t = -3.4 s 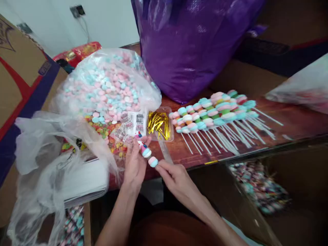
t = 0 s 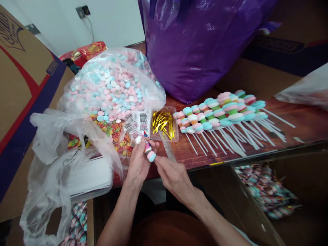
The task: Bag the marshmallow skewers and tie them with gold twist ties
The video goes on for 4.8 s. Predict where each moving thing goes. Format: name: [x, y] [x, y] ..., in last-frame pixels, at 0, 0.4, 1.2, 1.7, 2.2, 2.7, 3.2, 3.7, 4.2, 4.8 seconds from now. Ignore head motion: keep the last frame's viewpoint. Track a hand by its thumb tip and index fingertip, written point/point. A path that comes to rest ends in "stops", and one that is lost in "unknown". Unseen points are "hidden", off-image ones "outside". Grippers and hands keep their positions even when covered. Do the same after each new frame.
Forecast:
pastel marshmallow skewer: [146, 149] [145, 149] [145, 148] [146, 142] [144, 148] [142, 145] [141, 144] [140, 139] [141, 134] [144, 135]
clear printed candy bag: [136, 132] [134, 134] [137, 131] [137, 131] [133, 134] [135, 134] [135, 134] [135, 131] [140, 129] [143, 132]
left hand: [146, 137]/[149, 139] [139, 137]/[146, 139] [149, 139]/[151, 142] [148, 139]/[157, 142] [140, 135]/[144, 139] [140, 139]/[148, 142] [142, 138]/[147, 140] [146, 140]/[151, 143] [146, 144]/[149, 147] [146, 155]/[147, 148]
right hand: [159, 162]/[151, 165] [156, 161]/[149, 147] [155, 159]/[147, 147] [158, 152]/[151, 152] [156, 156]/[159, 165] [155, 155]/[153, 161] [153, 153]/[153, 157] [151, 155]/[144, 156] [151, 153]/[148, 158] [155, 157]/[152, 163]

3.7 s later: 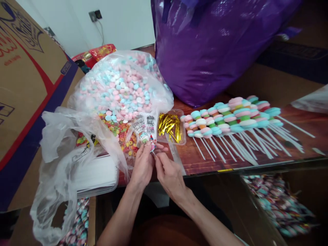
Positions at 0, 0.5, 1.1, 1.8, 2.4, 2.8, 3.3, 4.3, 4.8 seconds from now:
pastel marshmallow skewer: [147, 140] [148, 135] [151, 136] [146, 140] [144, 132] [148, 130] [147, 132] [161, 133] [168, 135]
clear printed candy bag: [142, 131] [147, 130] [150, 132] [142, 136] [144, 130] [147, 129] [147, 130] [161, 131] [169, 133]
gold twist tie: hidden hidden hidden hidden hidden [166, 127] [170, 121] [158, 150] [160, 151]
left hand: [153, 141]/[158, 144] [152, 145]/[155, 148] [153, 156]/[153, 149] [156, 148]/[158, 145] [149, 145]/[145, 153] [148, 144]/[145, 147] [148, 143]/[143, 145] [157, 148]/[153, 153] [162, 149]/[161, 148]
right hand: [157, 157]/[150, 157] [158, 154]/[154, 159] [162, 159]/[158, 165] [156, 151]/[155, 156] [170, 128]/[169, 131] [171, 126]/[167, 130] [170, 120]/[171, 120] [161, 147]/[163, 151] [163, 150]/[165, 154]

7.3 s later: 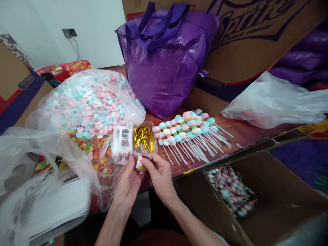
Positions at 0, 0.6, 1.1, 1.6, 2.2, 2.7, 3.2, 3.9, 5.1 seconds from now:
clear printed candy bag: [137, 161] [138, 159] [134, 152] [131, 149] [133, 156] [133, 155] [133, 154] [125, 153] [118, 143]
pastel marshmallow skewer: hidden hidden [174, 139] [161, 153] [150, 163] [144, 163] [136, 155] [127, 155] [120, 145]
left hand: [134, 157]/[135, 157] [136, 156]/[131, 158] [127, 146]/[127, 149] [122, 149]/[125, 150] [128, 149]/[128, 149] [134, 153]/[135, 153] [138, 154]/[138, 154] [134, 157]/[135, 155] [123, 158]/[120, 160]
right hand: [143, 159]/[142, 164] [154, 158]/[157, 171] [172, 142]/[175, 144] [177, 165]/[173, 167] [167, 170]/[164, 174] [160, 172]/[155, 176] [146, 164]/[151, 176] [144, 172]/[146, 185] [154, 137]/[154, 141]

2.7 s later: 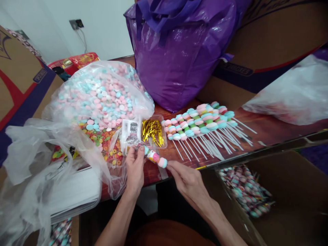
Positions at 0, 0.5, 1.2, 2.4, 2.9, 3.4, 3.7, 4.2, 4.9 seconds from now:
clear printed candy bag: [142, 148] [142, 147] [135, 146] [128, 136] [143, 136] [146, 135] [148, 138] [146, 136] [151, 136]
pastel marshmallow skewer: [153, 156] [144, 149] [136, 148] [129, 138] [142, 138] [145, 138] [147, 141] [146, 138] [151, 138]
gold twist tie: hidden hidden hidden [159, 129] [139, 154] [143, 154] [144, 159] [145, 155] [147, 161]
left hand: [143, 147]/[144, 147] [147, 148]/[147, 148] [143, 151]/[143, 148] [132, 150]/[129, 153] [141, 150]/[137, 151] [141, 151]/[140, 157] [145, 156]/[140, 162] [147, 154]/[145, 154] [136, 148]/[149, 149]
right hand: [170, 166]/[164, 170] [155, 158]/[160, 169] [153, 165]/[155, 178] [164, 131]/[163, 135] [143, 155]/[145, 159] [145, 154]/[146, 158] [147, 156]/[149, 160] [151, 154]/[149, 159] [154, 155]/[152, 162]

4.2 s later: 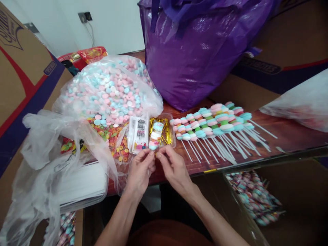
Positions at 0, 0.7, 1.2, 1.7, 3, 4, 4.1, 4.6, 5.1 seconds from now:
clear printed candy bag: [156, 134] [163, 135] [170, 149] hidden hidden hidden hidden hidden hidden
pastel marshmallow skewer: [156, 136] [162, 137] [171, 151] hidden hidden hidden hidden hidden hidden
gold twist tie: [155, 153] [158, 159] [172, 174] hidden hidden hidden hidden hidden hidden
clear printed candy bag: [139, 133] [139, 133] [139, 133] [141, 133] [169, 154] [147, 139] [147, 139] [146, 141] [149, 143]
pastel marshmallow skewer: hidden hidden hidden hidden hidden [177, 149] [177, 150] [174, 153] [172, 155]
left hand: [157, 152]/[153, 152] [147, 146]/[160, 148] [174, 169]/[178, 167] [136, 139]/[136, 139] [161, 151]/[154, 151] [139, 136]/[139, 135] [139, 134]/[140, 136] [141, 135]/[141, 140] [144, 138]/[143, 138]
right hand: [160, 153]/[158, 158] [165, 154]/[162, 161] [171, 178]/[167, 185] [263, 169]/[260, 173] [180, 153]/[188, 168] [196, 167]/[192, 167] [195, 167]/[190, 167] [193, 166]/[189, 170] [191, 167]/[187, 170]

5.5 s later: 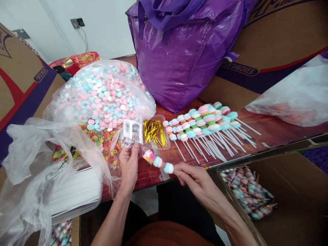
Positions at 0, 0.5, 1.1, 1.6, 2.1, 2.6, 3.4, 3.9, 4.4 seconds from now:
pastel marshmallow skewer: [158, 162] [156, 157] [153, 156] [146, 153] [148, 154] [147, 152] [139, 149] stops
left hand: [136, 143]/[137, 141] [141, 145]/[139, 143] [149, 148]/[150, 148] [149, 149]/[151, 152] [146, 147]/[149, 150] [145, 147]/[150, 149] [138, 147]/[145, 148] [141, 148]/[145, 148] [136, 147]/[142, 147]
right hand: [177, 168]/[178, 181] [173, 167]/[167, 170] [164, 165]/[165, 175] [159, 161]/[161, 172] [160, 161]/[164, 171] [156, 162]/[157, 161] [154, 164]/[157, 173] [152, 165]/[152, 173] [151, 161]/[150, 169]

